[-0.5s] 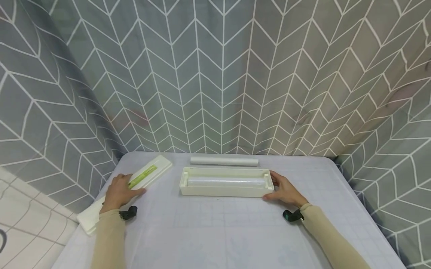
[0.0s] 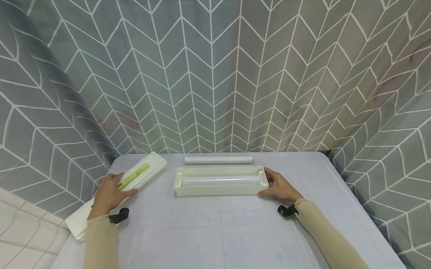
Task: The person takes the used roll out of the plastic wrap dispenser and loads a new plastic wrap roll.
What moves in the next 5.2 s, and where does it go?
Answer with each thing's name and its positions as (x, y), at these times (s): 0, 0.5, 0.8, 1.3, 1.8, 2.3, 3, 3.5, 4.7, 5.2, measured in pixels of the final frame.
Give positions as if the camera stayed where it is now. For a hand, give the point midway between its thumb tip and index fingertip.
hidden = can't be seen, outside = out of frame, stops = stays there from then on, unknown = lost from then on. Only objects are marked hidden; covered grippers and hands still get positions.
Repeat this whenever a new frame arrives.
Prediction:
white dispenser lid with green label: (121, 191) (150, 173) (180, 167) (214, 173) (222, 176) stops
left hand: (126, 184) (157, 169) (187, 165) (221, 176) (229, 179) (229, 179) (228, 179) (201, 180) (184, 176) (184, 177)

